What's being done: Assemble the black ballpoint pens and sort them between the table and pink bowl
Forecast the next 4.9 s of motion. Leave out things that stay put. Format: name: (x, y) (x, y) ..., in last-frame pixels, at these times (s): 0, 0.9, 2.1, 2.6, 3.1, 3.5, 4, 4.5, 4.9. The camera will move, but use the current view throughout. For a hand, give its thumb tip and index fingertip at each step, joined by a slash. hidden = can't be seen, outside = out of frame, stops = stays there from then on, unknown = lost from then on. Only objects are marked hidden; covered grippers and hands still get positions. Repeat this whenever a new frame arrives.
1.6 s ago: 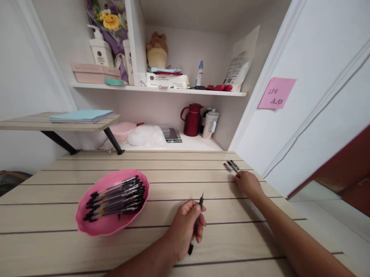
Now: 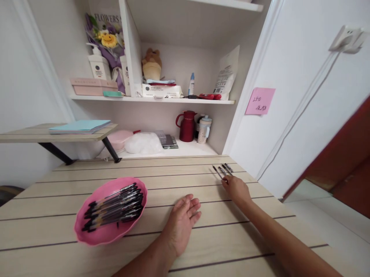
black ballpoint pen: hidden hidden hidden (153, 206) (198, 227) (194, 229) stops
clear and black pen cap: hidden hidden hidden (160, 190) (202, 205) (210, 188) (213, 171) (211, 171) (212, 175)
left hand: (187, 200)/(190, 197) (191, 203)/(195, 202) (113, 211)/(117, 205) (156, 203)/(159, 205) (205, 217)/(205, 213) (198, 217)/(202, 207) (199, 216)/(203, 208) (198, 213)/(204, 209) (198, 210)/(200, 212)
right hand: (224, 182)/(224, 185) (225, 179)/(228, 180) (174, 225)/(179, 235) (183, 207)/(177, 207) unknown

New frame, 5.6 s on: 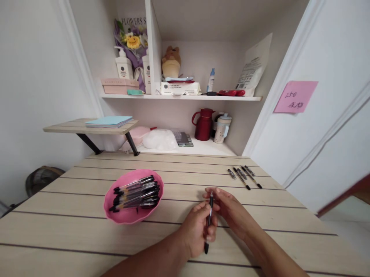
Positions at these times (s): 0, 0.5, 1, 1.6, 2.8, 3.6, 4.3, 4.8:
black ballpoint pen: (209, 223) (209, 223) (210, 221) (205, 219) (205, 211) (230, 179) (232, 176) (233, 177)
left hand: (211, 203)/(216, 209) (212, 205)/(215, 210) (214, 207)/(218, 212) (206, 203)/(211, 204) (201, 195)/(202, 196) (198, 193)/(202, 192) (200, 193)/(204, 193) unknown
right hand: (215, 190)/(210, 197) (214, 193)/(211, 198) (221, 187)/(218, 188) (238, 186)/(238, 185) (217, 203)/(223, 215) (238, 188)/(237, 191) (238, 185)/(238, 188) (239, 185)/(240, 189)

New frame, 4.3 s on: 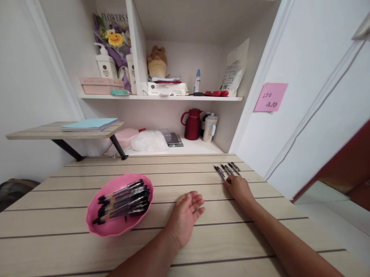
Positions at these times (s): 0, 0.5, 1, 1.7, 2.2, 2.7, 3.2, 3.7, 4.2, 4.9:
black ballpoint pen: hidden hidden hidden hidden hidden hidden hidden hidden (179, 226) (199, 225)
clear and black pen cap: hidden hidden hidden hidden hidden hidden hidden hidden (189, 207) (204, 215)
right hand: (226, 182)/(227, 185) (227, 182)/(228, 185) (229, 181)/(230, 185) (228, 181)/(230, 185) (226, 191)/(229, 196) (199, 215)/(200, 222) (193, 216)/(195, 222) (193, 218)/(196, 224) (200, 206)/(192, 202) (203, 198)/(204, 205)

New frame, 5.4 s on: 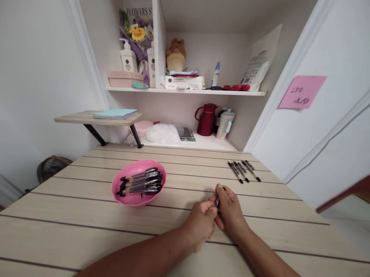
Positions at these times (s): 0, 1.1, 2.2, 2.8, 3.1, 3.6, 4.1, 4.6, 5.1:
black ballpoint pen: (214, 209) (205, 203) (204, 203) (204, 202) (204, 205) (203, 204) stops
clear and black pen cap: (218, 202) (224, 190) (226, 165) stops
left hand: (218, 207)/(221, 204) (209, 195)/(213, 195) (209, 196)/(213, 197) (209, 195)/(211, 196) (211, 199)/(209, 197) (209, 194)/(211, 198) stops

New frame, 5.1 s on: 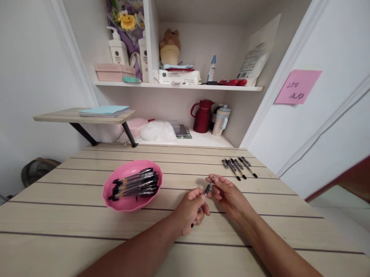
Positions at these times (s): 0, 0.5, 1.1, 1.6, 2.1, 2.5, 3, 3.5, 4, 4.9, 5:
black ballpoint pen: (201, 203) (199, 203) (200, 204) (200, 204) (201, 204) (201, 203) (201, 203) (199, 202) (192, 195) (225, 166) (224, 166)
left hand: (208, 195)/(209, 198) (206, 195)/(209, 195) (206, 195)/(209, 197) (206, 195)/(210, 197) (207, 194)/(210, 197) (207, 195)/(210, 196) (207, 195)/(210, 196) (204, 192)/(207, 192) (192, 182)/(192, 180) (192, 182)/(198, 182) (192, 182)/(199, 182)
right hand: (215, 179)/(212, 178) (233, 175)/(231, 175) (229, 171)/(230, 173) (235, 171)/(236, 173) (236, 175)/(241, 182) (236, 174)/(240, 180) (247, 175)/(249, 180) (212, 189)/(213, 190) (196, 205)/(197, 208) (229, 175)/(229, 176) (229, 175)/(229, 176)

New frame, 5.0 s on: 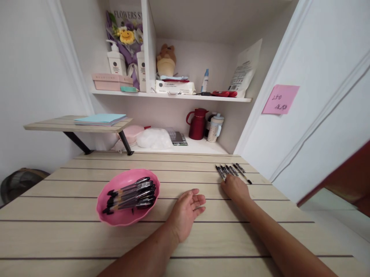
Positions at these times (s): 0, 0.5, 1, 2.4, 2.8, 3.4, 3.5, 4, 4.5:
clear and black pen cap: hidden hidden hidden (209, 205) (213, 192) (218, 180) (219, 173) (212, 169) (215, 172)
left hand: (190, 191)/(197, 191) (200, 199)/(202, 196) (149, 185)/(154, 180) (210, 209)/(209, 207) (208, 214)/(209, 209) stops
right hand: (225, 183)/(226, 183) (215, 206)/(215, 208) (224, 202)/(222, 203) (207, 190)/(197, 197) unknown

